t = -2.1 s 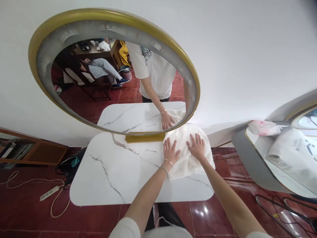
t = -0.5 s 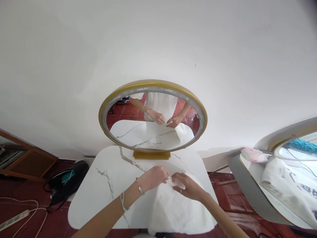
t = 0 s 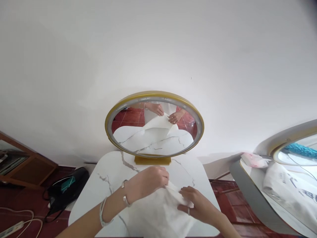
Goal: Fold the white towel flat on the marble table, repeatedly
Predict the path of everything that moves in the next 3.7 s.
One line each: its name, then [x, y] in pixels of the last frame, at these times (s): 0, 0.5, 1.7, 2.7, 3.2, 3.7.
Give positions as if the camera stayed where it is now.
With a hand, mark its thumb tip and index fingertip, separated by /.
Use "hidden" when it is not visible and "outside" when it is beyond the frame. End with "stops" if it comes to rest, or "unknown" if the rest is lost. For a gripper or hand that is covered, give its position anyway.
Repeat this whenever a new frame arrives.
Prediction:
white towel: [159, 213] [185, 195] [176, 129] [136, 126] [137, 129] [138, 133]
right hand: [177, 206]/[179, 204] [209, 190]/[207, 187] [191, 129]/[204, 123] [113, 118]/[106, 115] unknown

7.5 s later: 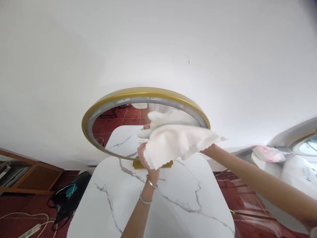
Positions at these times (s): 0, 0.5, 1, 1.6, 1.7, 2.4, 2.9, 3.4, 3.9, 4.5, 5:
white towel: hidden [206, 147] [172, 169] [173, 178] [171, 180] [169, 200] [165, 198] [175, 201] [201, 215] [198, 208] [188, 196]

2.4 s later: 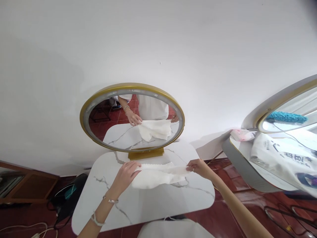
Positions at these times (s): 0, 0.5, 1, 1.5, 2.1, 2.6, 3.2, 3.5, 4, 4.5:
white towel: [158, 175] [156, 176] [163, 175] [175, 171] [183, 179] [178, 177] [181, 169] [183, 168] [185, 187] [184, 166]
left hand: [140, 169]/[141, 168] [138, 173]/[143, 173] [139, 176]/[136, 176] [134, 173]/[132, 175] [156, 159]/[158, 153] [167, 157]/[164, 149] [175, 148]/[175, 144] [182, 153]/[181, 145] [185, 173]/[185, 162] [182, 153]/[182, 148]
right hand: [186, 168]/[187, 170] [175, 179]/[174, 180] [187, 163]/[187, 164] [220, 164]/[220, 165] [195, 156]/[197, 149] [171, 160]/[168, 153] [178, 149]/[178, 143] [184, 152]/[184, 145] [193, 180]/[191, 168] [188, 155]/[187, 148]

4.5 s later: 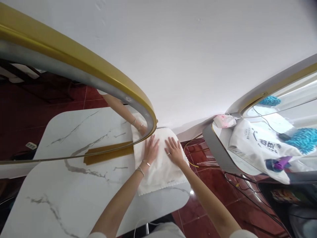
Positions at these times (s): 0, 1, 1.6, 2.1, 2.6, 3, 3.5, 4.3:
white towel: [160, 163] [156, 187] [107, 200] [83, 201] [81, 177] [44, 225] [67, 232] outside
left hand: [159, 148]/[160, 142] [161, 214]/[160, 191] [111, 214]/[110, 193] [76, 202]/[70, 189] [71, 177]/[68, 166] [43, 230]/[30, 225] [55, 225]/[50, 210] [42, 232]/[34, 220]
right hand: [166, 149]/[165, 140] [155, 169]/[159, 156] [107, 174]/[110, 161] [77, 178]/[82, 165] [70, 161]/[72, 154] [16, 227]/[11, 218] outside/[51, 223] outside

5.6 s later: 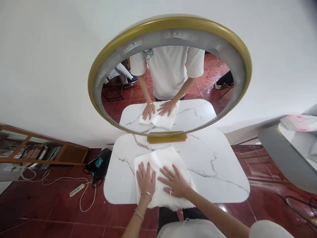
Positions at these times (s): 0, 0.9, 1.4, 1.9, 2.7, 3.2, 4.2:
white towel: [162, 177] [187, 184] [193, 167] [214, 179] [201, 151] [218, 110] [208, 107]
left hand: [152, 171]/[148, 162] [173, 175]/[171, 165] [182, 153]/[178, 145] [199, 153]/[196, 148] [183, 133]/[191, 133] [257, 52]/[261, 61] [244, 80]/[234, 72]
right hand: [165, 189]/[158, 179] [188, 188]/[181, 179] [194, 161]/[188, 154] [220, 174]/[215, 169] [231, 138]/[224, 138] [240, 107]/[248, 103] [231, 101]/[237, 94]

